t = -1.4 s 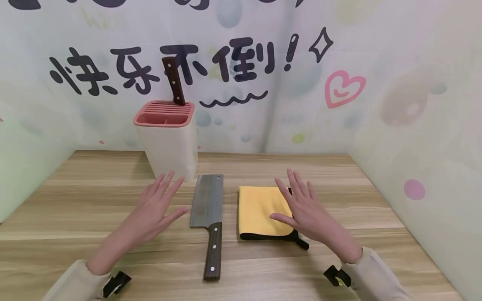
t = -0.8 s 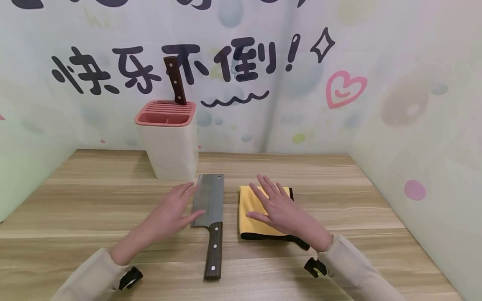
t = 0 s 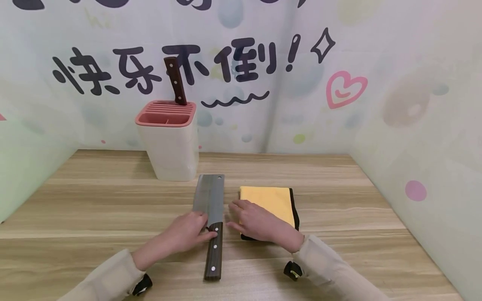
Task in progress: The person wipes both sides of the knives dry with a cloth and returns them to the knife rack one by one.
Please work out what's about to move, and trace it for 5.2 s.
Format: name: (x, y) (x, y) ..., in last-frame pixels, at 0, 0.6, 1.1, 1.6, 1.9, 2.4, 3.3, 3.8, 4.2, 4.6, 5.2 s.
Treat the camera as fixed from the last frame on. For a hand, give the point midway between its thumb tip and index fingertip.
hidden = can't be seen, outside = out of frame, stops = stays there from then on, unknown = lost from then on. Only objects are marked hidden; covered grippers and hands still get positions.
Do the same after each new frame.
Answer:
steel cleaver with dark wooden handle: (211, 214) (211, 214) (210, 213) (209, 213) (209, 212) (208, 208) (212, 204) (224, 192) (232, 181) (235, 177) (237, 186)
left hand: (210, 232) (215, 238) (215, 237) (215, 236) (213, 237) (213, 230) (220, 230) (232, 226) (236, 213) (236, 209) (230, 215)
right hand: (228, 215) (225, 223) (220, 223) (218, 224) (217, 225) (214, 217) (219, 216) (228, 207) (235, 197) (235, 192) (242, 192)

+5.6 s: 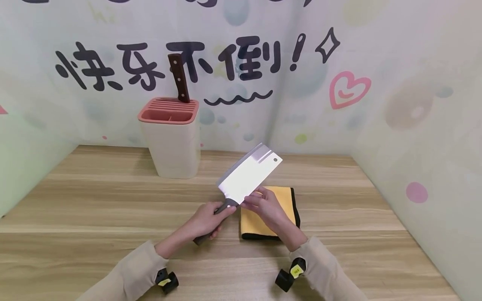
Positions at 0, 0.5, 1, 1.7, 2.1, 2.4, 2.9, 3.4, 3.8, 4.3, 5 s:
steel cleaver with dark wooden handle: (239, 186) (238, 186) (231, 182) (227, 180) (226, 180) (225, 180) (223, 180) (223, 180) (226, 181) (228, 183) (228, 184)
yellow cloth with black trim: (269, 212) (269, 212) (269, 212) (268, 211) (269, 207) (268, 202) (270, 199) (279, 184) (272, 184) (254, 194) (258, 196)
left hand: (230, 214) (230, 214) (224, 210) (219, 208) (219, 208) (217, 208) (216, 208) (215, 207) (218, 210) (220, 211) (221, 213)
right hand: (244, 195) (243, 194) (246, 203) (262, 220) (265, 206) (265, 206) (267, 202) (277, 188) (269, 181) (242, 192) (245, 196)

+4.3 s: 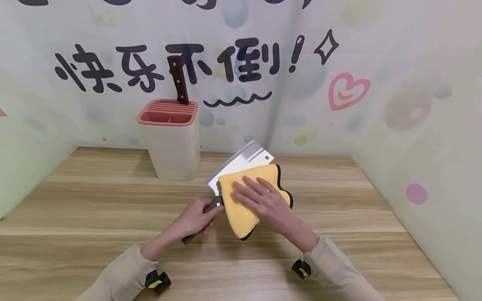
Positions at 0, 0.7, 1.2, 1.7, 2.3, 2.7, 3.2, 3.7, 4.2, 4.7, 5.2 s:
yellow cloth with black trim: (253, 196) (257, 197) (268, 190) (278, 182) (282, 180) (274, 185) (261, 195) (253, 200) (257, 199) (260, 198) (270, 191)
right hand: (242, 194) (244, 197) (255, 188) (268, 181) (271, 179) (259, 182) (247, 195) (240, 203) unknown

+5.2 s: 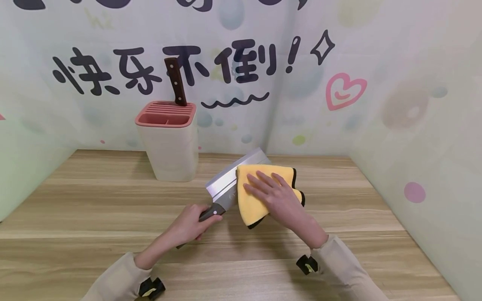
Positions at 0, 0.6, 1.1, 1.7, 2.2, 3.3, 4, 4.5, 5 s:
yellow cloth with black trim: (267, 191) (277, 186) (282, 184) (282, 185) (269, 192) (251, 203) (247, 199) (258, 190) (272, 182)
right hand: (255, 190) (266, 185) (271, 184) (270, 182) (255, 190) (237, 206) (234, 201) (245, 189) (259, 179)

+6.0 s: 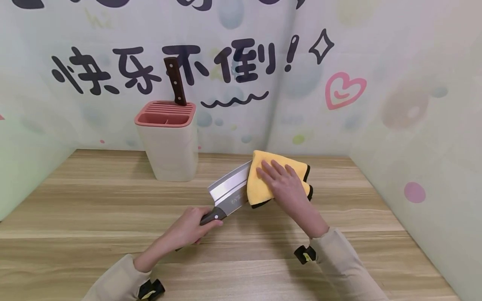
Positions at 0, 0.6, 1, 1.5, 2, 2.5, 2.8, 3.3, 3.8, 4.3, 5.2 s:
yellow cloth with black trim: (277, 178) (264, 184) (253, 191) (246, 195) (248, 193) (263, 184) (271, 179) (278, 176) (281, 177) (277, 178) (260, 191)
right hand: (265, 176) (250, 182) (240, 190) (232, 195) (236, 193) (250, 182) (259, 178) (268, 173) (271, 173) (266, 175) (246, 188)

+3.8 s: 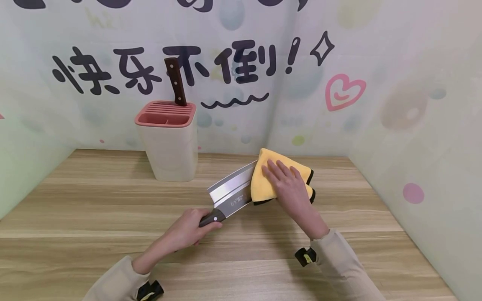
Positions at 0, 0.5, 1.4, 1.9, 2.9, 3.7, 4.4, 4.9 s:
yellow cloth with black trim: (280, 178) (277, 180) (260, 192) (249, 200) (260, 193) (279, 182) (282, 182) (275, 186)
right hand: (270, 174) (266, 176) (245, 189) (235, 199) (247, 192) (267, 180) (270, 179) (261, 184)

